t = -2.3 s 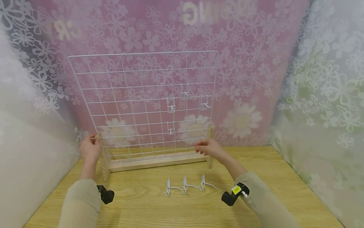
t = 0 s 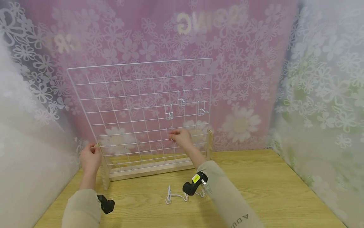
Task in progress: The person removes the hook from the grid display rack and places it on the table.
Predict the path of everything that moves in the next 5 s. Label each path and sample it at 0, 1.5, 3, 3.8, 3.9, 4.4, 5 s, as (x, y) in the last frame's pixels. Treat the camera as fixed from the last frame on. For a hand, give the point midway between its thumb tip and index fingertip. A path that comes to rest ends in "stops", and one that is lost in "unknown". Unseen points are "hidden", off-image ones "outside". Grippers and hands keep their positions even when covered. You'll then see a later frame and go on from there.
white wire hook: (170, 136) (193, 139) (223, 169) (223, 185) stops
right hand: (173, 135) (199, 142) (229, 170) (229, 184) (229, 184) stops

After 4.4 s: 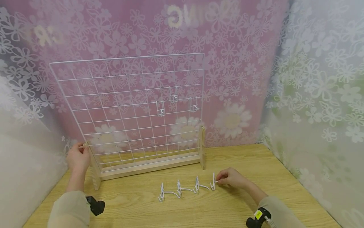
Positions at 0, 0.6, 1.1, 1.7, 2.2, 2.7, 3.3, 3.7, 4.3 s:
right hand: (220, 181) (219, 181) (219, 182) (219, 182) (219, 181) (216, 170) (207, 149) (198, 139) (186, 125)

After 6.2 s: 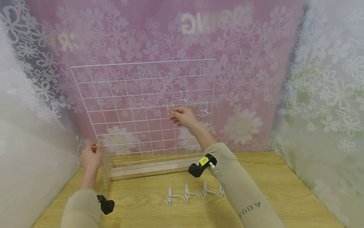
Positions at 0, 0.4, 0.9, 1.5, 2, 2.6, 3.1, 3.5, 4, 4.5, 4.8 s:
white wire hook: (171, 114) (171, 114) (171, 116) (178, 119) (183, 124) (187, 131) (187, 137) (188, 142) (189, 151) (190, 162) (190, 168)
right hand: (174, 112) (174, 113) (174, 113) (182, 121) (189, 126) (194, 134) (195, 141) (197, 145) (196, 155) (197, 165) (198, 170)

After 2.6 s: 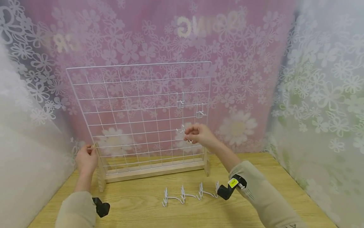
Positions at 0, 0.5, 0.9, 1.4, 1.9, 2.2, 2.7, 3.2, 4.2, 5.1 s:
white wire hook: (183, 132) (183, 138) (184, 143) (185, 152) (185, 163) (186, 168) (189, 181) (186, 193) (172, 211) (172, 214)
right hand: (190, 135) (191, 142) (192, 146) (192, 155) (193, 166) (194, 171) (197, 183) (194, 196) (180, 213) (180, 214)

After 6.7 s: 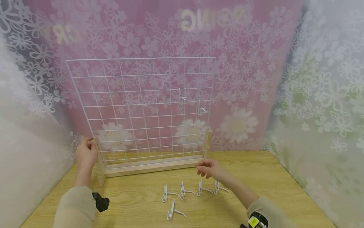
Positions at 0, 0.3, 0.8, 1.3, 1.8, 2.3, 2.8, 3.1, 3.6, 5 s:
white wire hook: (202, 109) (202, 109) (202, 109) (202, 109) (202, 109) (203, 110) (204, 109) (207, 104) (210, 111) (214, 147)
right hand: (200, 167) (204, 153) (208, 136) (209, 122) (210, 112) (206, 108) (207, 107) (210, 103) (214, 111) (220, 150)

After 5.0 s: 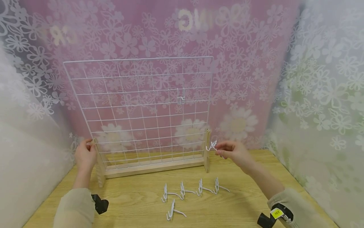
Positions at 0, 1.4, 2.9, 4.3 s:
white wire hook: (213, 146) (197, 194) (193, 206) (195, 206)
right hand: (219, 150) (204, 195) (200, 206) (202, 161)

